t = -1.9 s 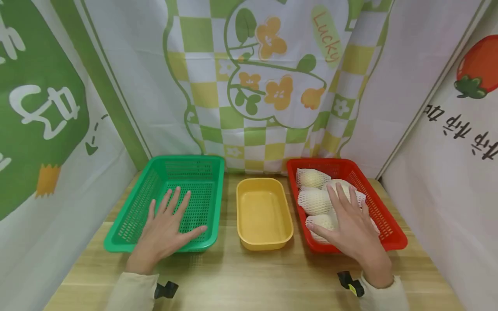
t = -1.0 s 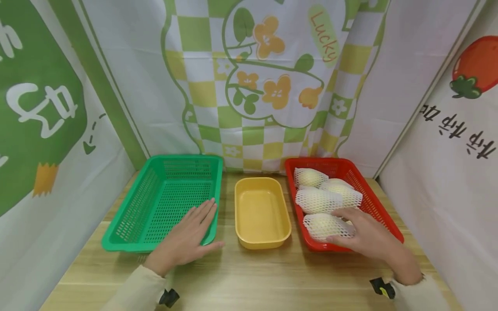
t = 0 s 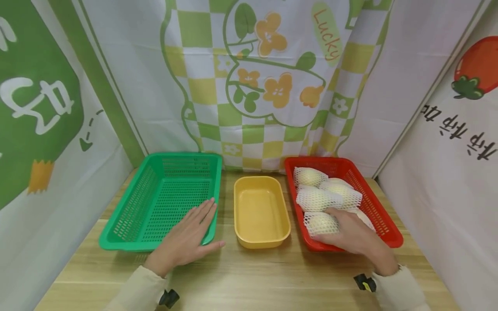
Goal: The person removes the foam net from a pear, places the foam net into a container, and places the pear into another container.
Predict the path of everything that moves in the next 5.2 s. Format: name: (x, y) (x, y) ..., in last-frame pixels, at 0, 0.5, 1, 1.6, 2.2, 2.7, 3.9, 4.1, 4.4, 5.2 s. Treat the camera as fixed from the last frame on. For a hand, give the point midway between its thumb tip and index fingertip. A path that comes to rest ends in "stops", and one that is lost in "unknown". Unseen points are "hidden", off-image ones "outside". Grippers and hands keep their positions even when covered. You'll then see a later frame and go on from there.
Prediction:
yellow pear: (322, 224) (321, 224) (325, 222) (322, 224) (317, 222) (331, 210) (260, 271) (260, 272) (262, 273) (264, 275)
white foam net: (321, 224) (319, 223) (322, 222) (319, 224) (315, 222) (328, 210) (257, 272) (257, 273) (259, 274) (262, 276)
right hand: (309, 221) (309, 221) (311, 218) (306, 219) (304, 217) (315, 208) (248, 268) (247, 269) (249, 268) (255, 271)

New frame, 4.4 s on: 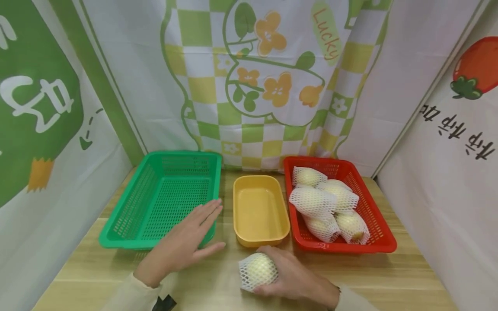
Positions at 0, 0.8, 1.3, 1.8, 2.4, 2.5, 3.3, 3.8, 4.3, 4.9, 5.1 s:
yellow pear: (261, 271) (263, 274) (262, 273) (261, 274) (255, 275) (254, 276) (244, 280) (230, 279) stops
white foam net: (258, 272) (261, 274) (262, 274) (262, 274) (260, 274) (260, 275) (258, 279) (268, 277) (275, 256) (260, 219) (257, 221)
left hand: (219, 224) (235, 265) (242, 268) (250, 270) (245, 270) (247, 270) (239, 275) (229, 274) stops
right hand: (248, 267) (254, 270) (251, 270) (247, 268) (250, 270) (249, 271) (256, 282) (267, 275) (275, 253) (259, 219) (257, 221)

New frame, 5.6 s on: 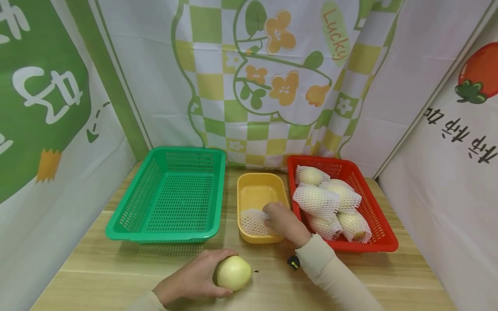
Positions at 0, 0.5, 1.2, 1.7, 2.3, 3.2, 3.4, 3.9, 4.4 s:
yellow pear: (233, 273) (233, 273) (235, 272) (235, 274) (229, 258) (195, 211) (198, 214) (201, 218) (200, 220)
left hand: (230, 270) (230, 269) (231, 268) (231, 269) (227, 256) (192, 208) (196, 211) (198, 217) (197, 219)
right hand: (259, 220) (263, 205) (277, 207) (281, 228) stops

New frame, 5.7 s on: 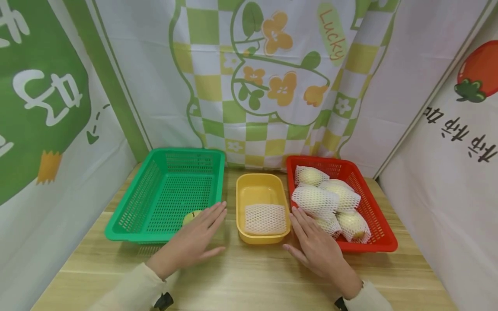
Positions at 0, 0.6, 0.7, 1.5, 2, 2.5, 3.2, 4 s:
yellow pear: (314, 200) (314, 200) (314, 200) (310, 199) (309, 199) (308, 193) (286, 218) (258, 267)
white foam net: (315, 200) (315, 200) (315, 200) (306, 199) (304, 199) (304, 193) (283, 218) (255, 267)
right hand: (279, 228) (282, 226) (284, 221) (296, 198) (295, 200) (295, 194) (274, 217) (247, 264)

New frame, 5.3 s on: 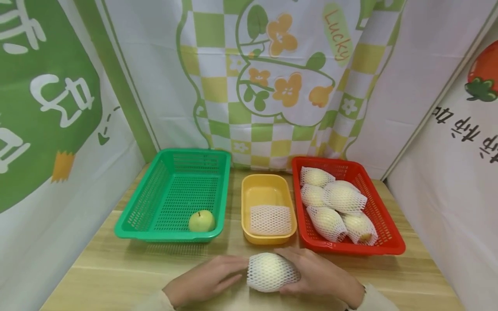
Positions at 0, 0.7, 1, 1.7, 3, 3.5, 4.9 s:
yellow pear: (268, 272) (267, 272) (266, 272) (253, 271) (234, 267) stops
white foam net: (272, 272) (272, 272) (272, 272) (264, 271) (275, 231) (270, 218) (269, 213)
left hand: (243, 266) (261, 267) (257, 271) (248, 268) (230, 263) stops
right hand: (268, 267) (264, 267) (264, 269) (254, 269) (273, 229) (268, 215) (261, 196)

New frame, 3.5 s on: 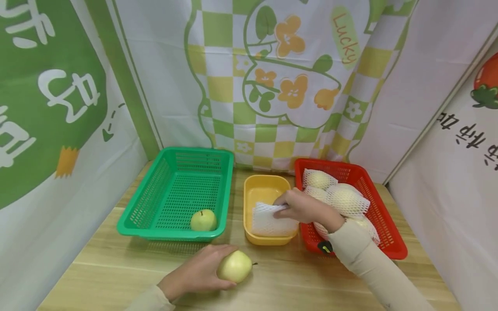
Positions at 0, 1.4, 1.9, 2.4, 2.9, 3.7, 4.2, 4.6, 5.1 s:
yellow pear: (235, 266) (233, 266) (234, 265) (234, 266) (233, 271) (176, 204) (177, 213) stops
left hand: (232, 263) (232, 263) (232, 263) (232, 262) (230, 267) (176, 203) (174, 211) (177, 218) (179, 209)
right hand: (271, 216) (264, 197) (281, 202) (284, 223) unknown

